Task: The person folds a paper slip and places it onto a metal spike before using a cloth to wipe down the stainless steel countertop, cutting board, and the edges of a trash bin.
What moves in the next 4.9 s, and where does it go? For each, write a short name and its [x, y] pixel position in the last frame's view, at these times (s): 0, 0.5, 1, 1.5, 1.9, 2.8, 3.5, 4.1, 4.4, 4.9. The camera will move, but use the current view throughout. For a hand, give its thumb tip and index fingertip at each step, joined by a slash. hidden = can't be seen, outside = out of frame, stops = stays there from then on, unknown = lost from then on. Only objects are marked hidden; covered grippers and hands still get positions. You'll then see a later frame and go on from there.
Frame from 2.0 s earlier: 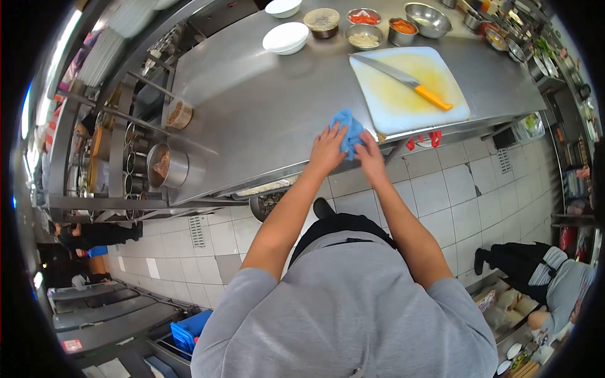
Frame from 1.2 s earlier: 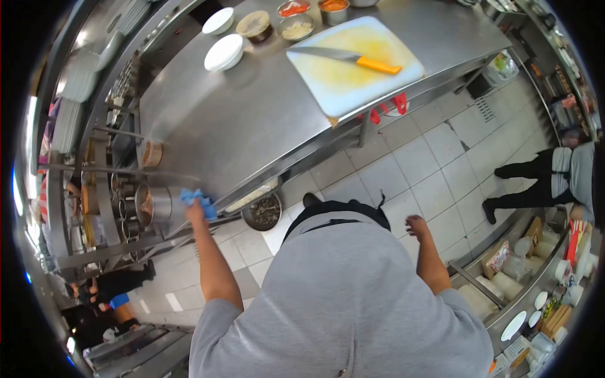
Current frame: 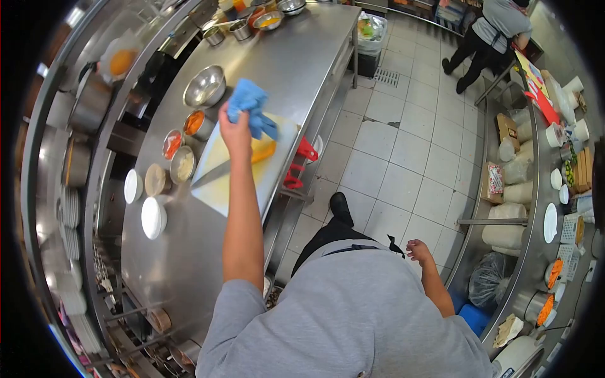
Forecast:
blue cleaning cloth: [251, 107] [271, 88] [334, 93] [321, 95] [238, 109] [311, 39] [307, 16] [343, 4] [343, 12] [280, 52]
left hand: [249, 110]/[237, 103] [278, 97]/[272, 92] [326, 97]/[321, 85] [328, 110]/[322, 102] [237, 115]/[224, 110] [321, 41]/[317, 36] [321, 16]/[313, 13] [353, 8]/[352, 6] [352, 18]/[353, 15] [294, 44]/[282, 46]
right hand: [407, 245]/[407, 244] [428, 202]/[428, 200] [446, 184]/[444, 186] [445, 141]/[443, 141] [431, 124]/[429, 125] [403, 82]/[403, 85] [414, 63]/[414, 66] [423, 67]/[422, 71] [408, 53]/[406, 54] [322, 12]/[317, 11]

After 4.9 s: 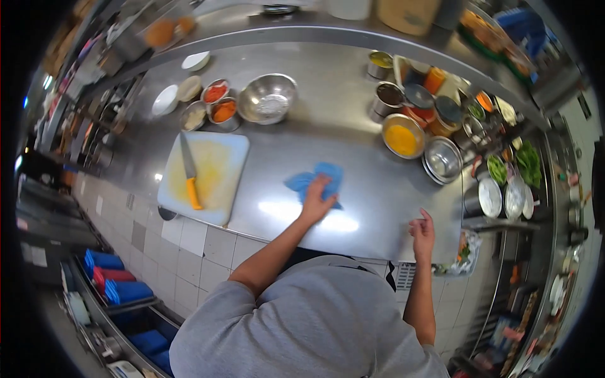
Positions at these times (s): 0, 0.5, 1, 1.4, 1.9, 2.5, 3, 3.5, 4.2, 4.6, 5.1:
blue cleaning cloth: [316, 183] [340, 196] [331, 187] [282, 186] [282, 105] [296, 161] [289, 84] [347, 81] [282, 172] [350, 140] [306, 172]
large perforated steel bowl: [267, 99] [267, 99] [255, 75] [248, 78] stops
left hand: [335, 198]/[331, 181] [258, 113]/[264, 119] [252, 87]/[258, 87] [245, 113]/[247, 114] [270, 172]/[266, 166] [270, 177]/[269, 172] [268, 176]/[267, 172] [269, 176]/[267, 172] [268, 178]/[263, 159] [272, 175]/[268, 162] [273, 175]/[269, 164]
right hand: [414, 223]/[418, 213] [331, 216]/[338, 199] [329, 206]/[330, 190] [291, 198]/[275, 186] [287, 108]/[282, 95] [308, 159]/[296, 161] [291, 78]/[282, 78] [344, 82]/[349, 78] [293, 185]/[282, 181] [346, 149]/[345, 136] [312, 181]/[305, 172]

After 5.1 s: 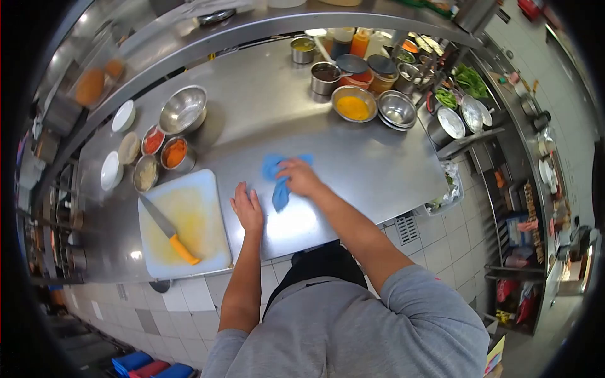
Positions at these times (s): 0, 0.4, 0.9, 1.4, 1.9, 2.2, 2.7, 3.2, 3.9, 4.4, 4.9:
blue cleaning cloth: [282, 175] [398, 157] [287, 210] [443, 171] [450, 155] [455, 154] [433, 179] [440, 184] [477, 143] [502, 133] [482, 141]
left hand: [253, 192]/[244, 184] [260, 191]/[254, 185] [259, 190]/[255, 186] [272, 201]/[264, 197] [326, 197]/[316, 191] [325, 198]/[315, 192] [324, 198]/[316, 190] [408, 182]/[408, 176] [405, 178]/[404, 175] [402, 175]/[401, 173] [403, 173]/[402, 170]
right hand: [291, 180]/[281, 176] [392, 165]/[398, 155] [297, 226]/[287, 221] [442, 183]/[444, 172] [449, 154]/[456, 153] [457, 154]/[460, 153] [425, 189]/[427, 179] [439, 193]/[443, 182] [478, 147]/[479, 133] [504, 133]/[502, 127] [485, 144]/[483, 131]

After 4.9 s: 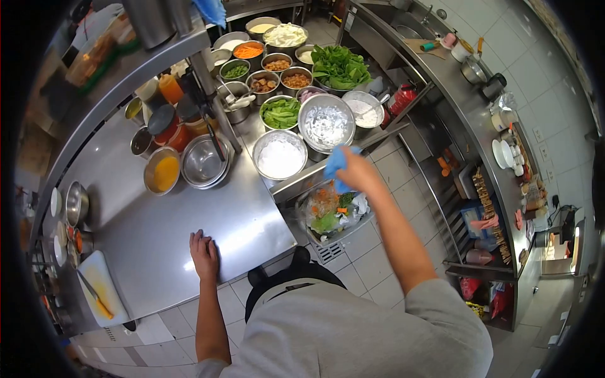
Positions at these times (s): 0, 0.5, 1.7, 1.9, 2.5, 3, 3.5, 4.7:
blue cleaning cloth: [338, 166] [366, 151] [400, 130] [400, 131] [292, 195] [268, 238] [297, 208] [378, 149]
right hand: [341, 173]/[343, 148] [365, 154]/[369, 134] [404, 124]/[404, 116] [406, 124]/[405, 116] [294, 195]/[298, 172] [268, 238]/[274, 217] [298, 205]/[310, 191] [384, 144]/[390, 142]

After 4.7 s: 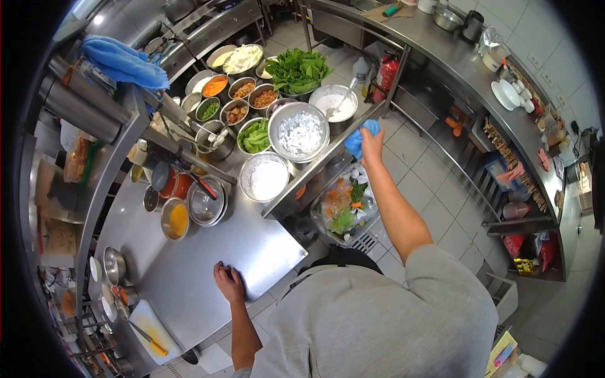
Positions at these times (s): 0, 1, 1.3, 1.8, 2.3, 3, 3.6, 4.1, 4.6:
blue cleaning cloth: [361, 138] [344, 156] [355, 150] [304, 222] [295, 221] [307, 228] [319, 218] [274, 232] [332, 245]
right hand: [363, 131]/[372, 126] [347, 154]/[354, 141] [356, 149]/[359, 142] [301, 218]/[305, 202] [296, 220]/[301, 207] [307, 231]/[307, 215] [316, 212]/[317, 205] [282, 249]/[270, 242] [333, 248]/[327, 239]

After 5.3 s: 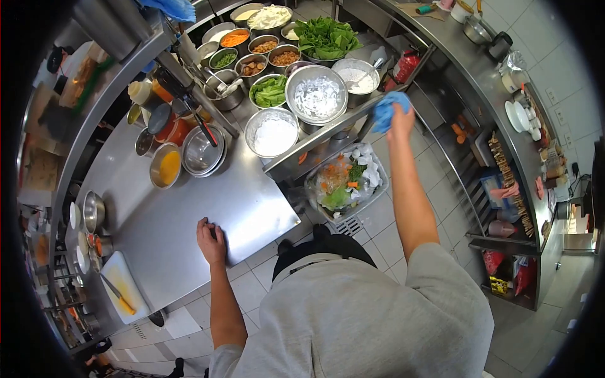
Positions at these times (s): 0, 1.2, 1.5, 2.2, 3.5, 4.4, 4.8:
blue cleaning cloth: [389, 110] [299, 157] [284, 190] [274, 184] [252, 240] [164, 255] [186, 362]
left hand: [216, 229]/[212, 228] [216, 229]/[211, 229] [217, 229]/[213, 228] [216, 231]/[211, 229] [214, 257]/[210, 257] [264, 346]/[268, 346] [236, 352]/[238, 350]
right hand: [393, 103]/[395, 98] [304, 162]/[306, 146] [291, 193]/[289, 175] [285, 187]/[279, 160] [258, 246]/[244, 229] [169, 261]/[157, 252] [183, 353]/[179, 360]

